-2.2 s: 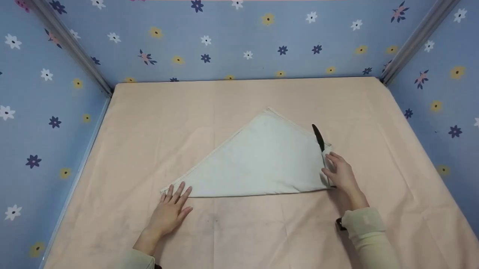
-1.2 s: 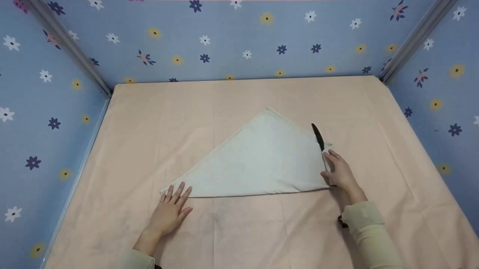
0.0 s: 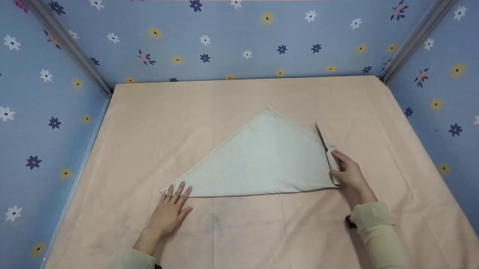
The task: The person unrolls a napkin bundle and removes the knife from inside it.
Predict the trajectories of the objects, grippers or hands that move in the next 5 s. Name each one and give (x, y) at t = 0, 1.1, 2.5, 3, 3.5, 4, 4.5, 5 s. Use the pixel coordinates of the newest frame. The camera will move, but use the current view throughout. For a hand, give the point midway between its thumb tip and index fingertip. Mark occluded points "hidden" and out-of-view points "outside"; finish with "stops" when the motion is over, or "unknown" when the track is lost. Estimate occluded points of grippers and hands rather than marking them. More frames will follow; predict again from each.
dark table knife: (324, 146) (330, 148) (330, 148) (331, 148) (331, 149) (331, 149) (334, 148) (336, 150)
right hand: (326, 158) (335, 159) (332, 157) (330, 159) (329, 160) (332, 159) (336, 159) (341, 158)

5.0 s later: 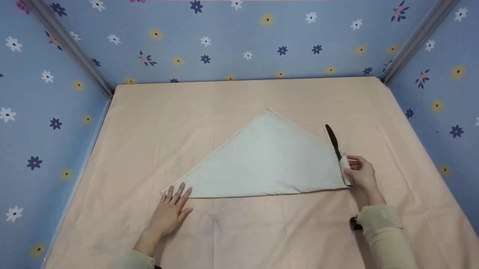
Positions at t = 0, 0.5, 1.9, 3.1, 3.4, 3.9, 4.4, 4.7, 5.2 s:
dark table knife: (337, 151) (340, 152) (340, 152) (341, 153) (341, 153) (342, 152) (345, 152) stops
right hand: (341, 159) (346, 161) (343, 160) (341, 165) (342, 165) (345, 164) (349, 164) (352, 164) (354, 164)

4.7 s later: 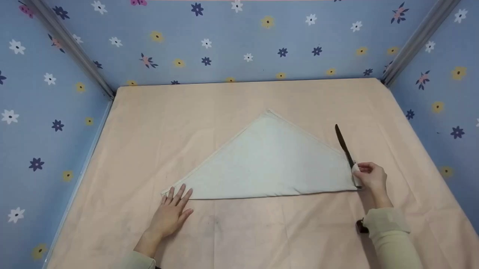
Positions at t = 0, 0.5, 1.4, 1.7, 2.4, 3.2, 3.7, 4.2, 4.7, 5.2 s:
right hand: (352, 165) (355, 165) (358, 166) (356, 166) (352, 169) (351, 170) (353, 170) (355, 170) (359, 169) (362, 168)

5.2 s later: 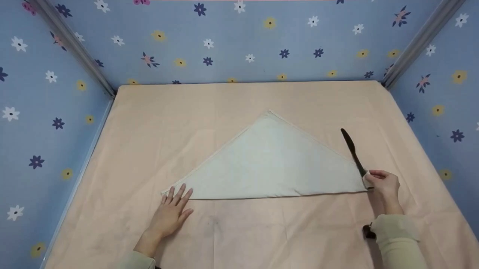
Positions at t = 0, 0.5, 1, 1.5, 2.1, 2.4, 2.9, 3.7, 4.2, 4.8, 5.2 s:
right hand: (362, 170) (363, 171) (366, 171) (366, 170) (362, 172) (361, 174) (360, 174) (364, 174) (369, 174) (372, 173) (373, 172)

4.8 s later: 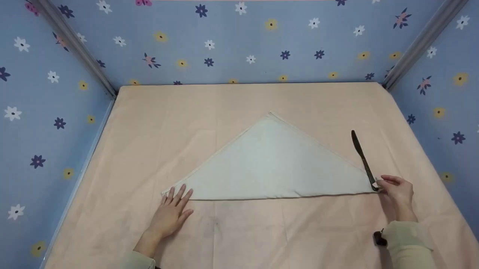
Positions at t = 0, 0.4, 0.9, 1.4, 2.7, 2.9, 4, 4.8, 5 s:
right hand: (372, 175) (373, 173) (376, 172) (376, 171) (382, 166) (377, 165) (363, 169) stops

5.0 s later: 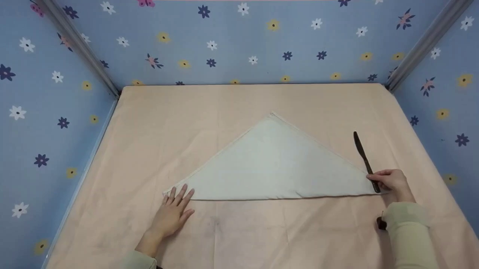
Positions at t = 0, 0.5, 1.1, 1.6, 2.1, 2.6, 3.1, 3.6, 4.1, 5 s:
dark table knife: (367, 161) (366, 161) (366, 160) (365, 159) (364, 159) (363, 158) (357, 149) (346, 141) (340, 134) (333, 124)
right hand: (363, 173) (364, 173) (363, 171) (362, 170) (360, 168) (361, 167) (354, 159) (343, 151) (336, 143) (330, 131)

